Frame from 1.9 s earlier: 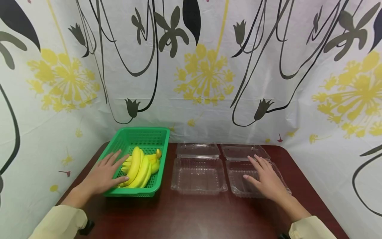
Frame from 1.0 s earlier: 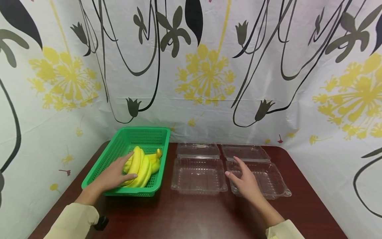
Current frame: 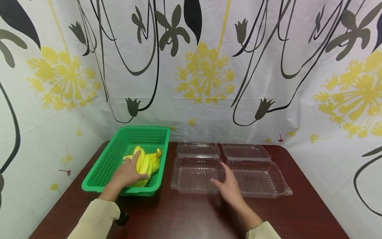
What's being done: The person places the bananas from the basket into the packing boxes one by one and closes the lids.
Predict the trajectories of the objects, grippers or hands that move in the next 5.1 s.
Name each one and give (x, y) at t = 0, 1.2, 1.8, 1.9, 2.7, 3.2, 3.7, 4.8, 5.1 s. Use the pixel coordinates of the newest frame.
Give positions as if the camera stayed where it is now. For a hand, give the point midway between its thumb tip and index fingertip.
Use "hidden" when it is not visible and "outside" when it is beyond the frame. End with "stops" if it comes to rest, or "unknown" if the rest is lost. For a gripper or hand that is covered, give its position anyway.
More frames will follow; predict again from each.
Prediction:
yellow banana bunch: (141, 167) (139, 161) (149, 150) (152, 148) (186, 145) (198, 155) (202, 171) (202, 177) (200, 177)
left hand: (148, 163) (141, 154) (151, 143) (155, 142) (187, 144) (198, 155) (203, 170) (203, 175) (198, 176)
right hand: (220, 171) (222, 178) stops

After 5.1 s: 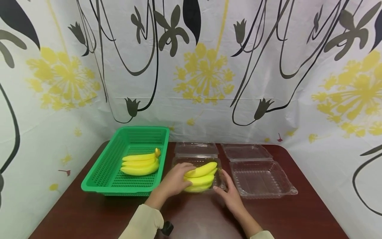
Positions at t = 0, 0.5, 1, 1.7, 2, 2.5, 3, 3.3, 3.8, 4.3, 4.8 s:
yellow banana bunch: (141, 164) (141, 164) (141, 164) (148, 165) (147, 165) (147, 165) (149, 164) (149, 164) (148, 167) (147, 164) (144, 156)
left hand: (198, 175) (192, 172) (172, 167) (151, 163) (148, 160) (147, 161) (147, 167) (146, 172) (146, 175) (145, 170) (142, 164)
right hand: (222, 178) (224, 181) (226, 183) (248, 174) (258, 167) (275, 165) (281, 168) (281, 171) stops

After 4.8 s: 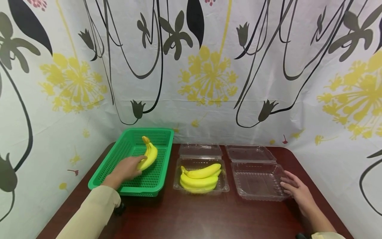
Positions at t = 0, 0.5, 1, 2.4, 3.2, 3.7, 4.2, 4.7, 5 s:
yellow banana bunch: (149, 155) (149, 150) (154, 147) (199, 151) (224, 158) (239, 166) (247, 174) (250, 183) (251, 183)
clear plastic clamshell box: (257, 175) (256, 175) (255, 175) (251, 174) (248, 175) stops
left hand: (147, 164) (150, 157) (155, 149) (196, 153) (220, 161) (233, 169) (242, 176) (245, 183) (245, 185)
right hand: (286, 176) (285, 177) (285, 176) (283, 178) (279, 179) stops

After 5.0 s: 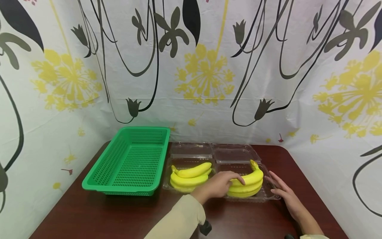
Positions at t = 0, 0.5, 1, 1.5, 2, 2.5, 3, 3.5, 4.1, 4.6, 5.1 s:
clear plastic clamshell box: (242, 175) (242, 175) (242, 175) (242, 175) (242, 175) (242, 175) (250, 177) (251, 177) (252, 172) (255, 180) (254, 181)
left hand: (241, 183) (236, 183) (235, 182) (233, 176) (232, 170) (232, 164) (234, 162) (232, 162) stops
right hand: (274, 179) (274, 179) (273, 179) (276, 176) (274, 166) (266, 162) (275, 167) (276, 167) (276, 165) (277, 166) (286, 165)

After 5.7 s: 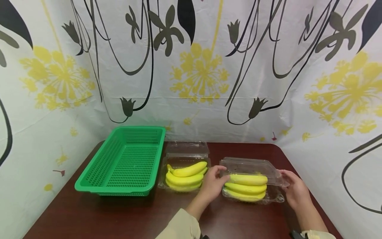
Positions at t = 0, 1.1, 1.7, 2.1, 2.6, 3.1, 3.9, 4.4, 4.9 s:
yellow banana bunch: (246, 187) (244, 179) (243, 177) (242, 174) stops
clear plastic clamshell box: (249, 179) (247, 174) (246, 172) (245, 172) (245, 171) (245, 171) (245, 170) stops

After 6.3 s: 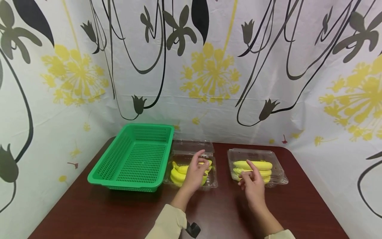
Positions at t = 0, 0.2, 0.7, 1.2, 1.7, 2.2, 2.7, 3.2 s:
left hand: (210, 156) (207, 155) (198, 155) (189, 155) (183, 154) (184, 154) (182, 154) (179, 152)
right hand: (248, 166) (238, 164) (223, 160) (218, 156) (219, 154) (222, 150) (223, 149) (226, 148)

